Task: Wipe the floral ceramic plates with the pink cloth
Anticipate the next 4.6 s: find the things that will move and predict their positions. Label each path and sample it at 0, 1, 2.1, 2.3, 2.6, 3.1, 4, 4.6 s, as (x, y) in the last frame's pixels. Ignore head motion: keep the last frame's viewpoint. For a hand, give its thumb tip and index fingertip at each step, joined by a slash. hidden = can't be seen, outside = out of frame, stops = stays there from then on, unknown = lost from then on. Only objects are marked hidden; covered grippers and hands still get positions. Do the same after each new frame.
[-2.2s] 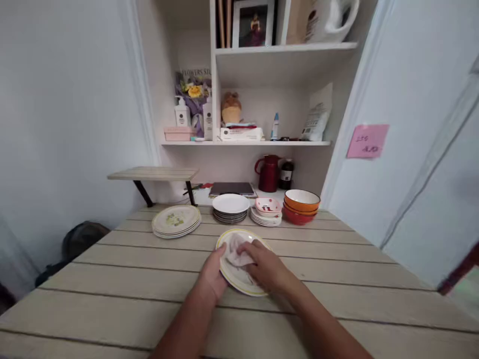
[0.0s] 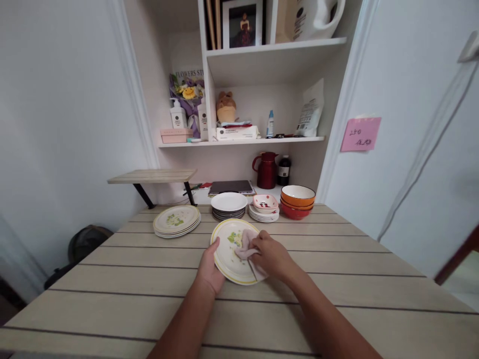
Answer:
pale pink cloth: (249, 252) (236, 267) (244, 258) (246, 267) (236, 265) (248, 266) (248, 268) (245, 261)
right hand: (254, 256)/(251, 253) (241, 270)/(233, 260) (250, 263)/(241, 248) (252, 272)/(244, 260) (244, 273)/(233, 260) (250, 269)/(246, 258) (252, 274)/(245, 263) (248, 268)/(242, 256)

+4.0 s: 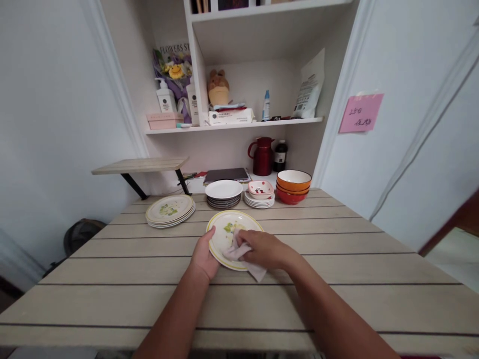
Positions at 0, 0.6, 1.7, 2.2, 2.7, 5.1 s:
pale pink cloth: (242, 253) (239, 247) (244, 264) (238, 247) (226, 253) (232, 262)
right hand: (246, 259)/(240, 248) (242, 253)/(237, 242) (243, 268)/(238, 257) (245, 254)/(237, 243) (235, 262)/(224, 252) (237, 271)/(230, 260)

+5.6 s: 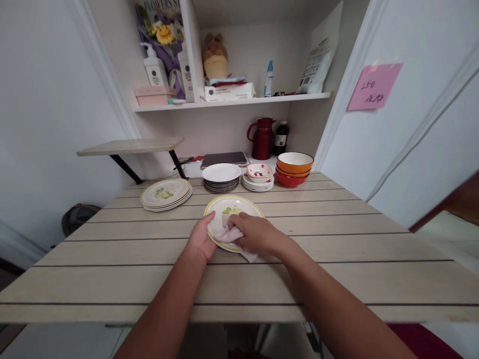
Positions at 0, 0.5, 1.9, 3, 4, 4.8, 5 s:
pale pink cloth: (233, 235) (225, 237) (222, 221) (230, 216) (222, 225) (238, 211) (231, 215)
right hand: (239, 241)/(230, 231) (229, 245)/(223, 236) (234, 228)/(226, 216) (239, 225)/(229, 213) (230, 232)/(219, 217) (244, 220)/(237, 205) (243, 237)/(231, 205)

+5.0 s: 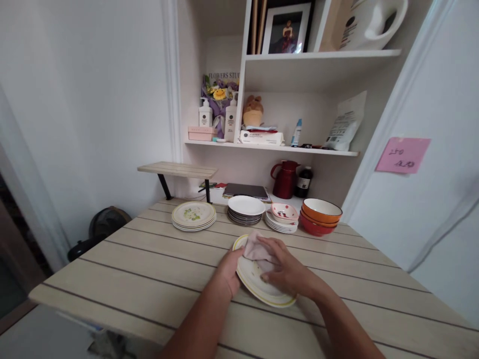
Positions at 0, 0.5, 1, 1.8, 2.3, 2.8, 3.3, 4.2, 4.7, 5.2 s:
pale pink cloth: (257, 250) (264, 265) (255, 263) (258, 263) (256, 270) (269, 279) (255, 264) (270, 271) (254, 273) (267, 285)
right hand: (268, 278)/(258, 240) (267, 263)/(266, 261) (255, 264)/(249, 255) (263, 265)/(254, 252) (260, 277)/(256, 269) (269, 272)/(270, 269) (258, 267)/(252, 258) (269, 268)/(268, 263) (253, 273)/(249, 264) (264, 283)/(262, 274)

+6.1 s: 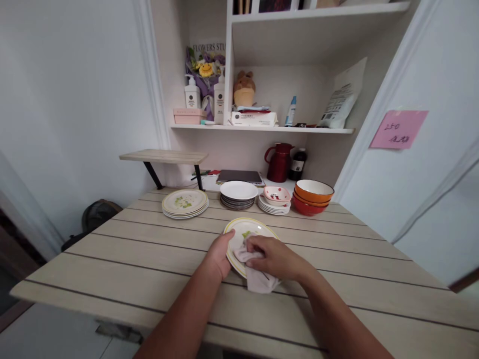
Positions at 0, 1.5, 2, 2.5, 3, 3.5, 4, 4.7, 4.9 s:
pale pink cloth: (255, 268) (262, 258) (248, 249) (251, 265) (255, 259) (244, 262) (256, 270) (252, 265) (249, 265)
right hand: (252, 264)/(251, 258) (260, 252)/(259, 247) (246, 246)/(245, 239) (250, 263)/(247, 254) (254, 251)/(253, 246) (240, 256)/(239, 248) (254, 260)/(253, 257) (253, 256)/(251, 251) (246, 257)/(246, 252)

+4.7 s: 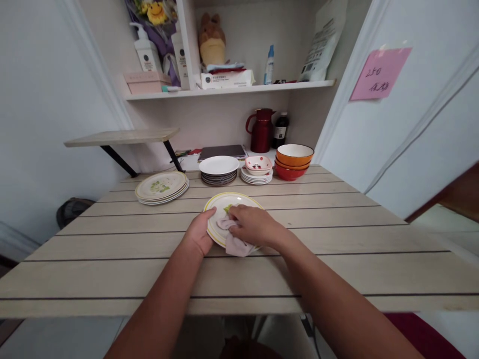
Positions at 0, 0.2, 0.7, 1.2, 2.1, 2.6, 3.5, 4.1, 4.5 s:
pale pink cloth: (234, 237) (231, 238) (242, 240) (231, 228) (232, 229) (233, 240) (232, 227) (232, 218) (234, 215)
right hand: (234, 228)/(232, 224) (227, 231)/(227, 226) (239, 231)/(237, 228) (232, 223)/(229, 217) (231, 224)/(229, 218) (230, 233)/(228, 228) (231, 221)/(231, 215) (237, 204)/(236, 201) (261, 185)/(261, 184)

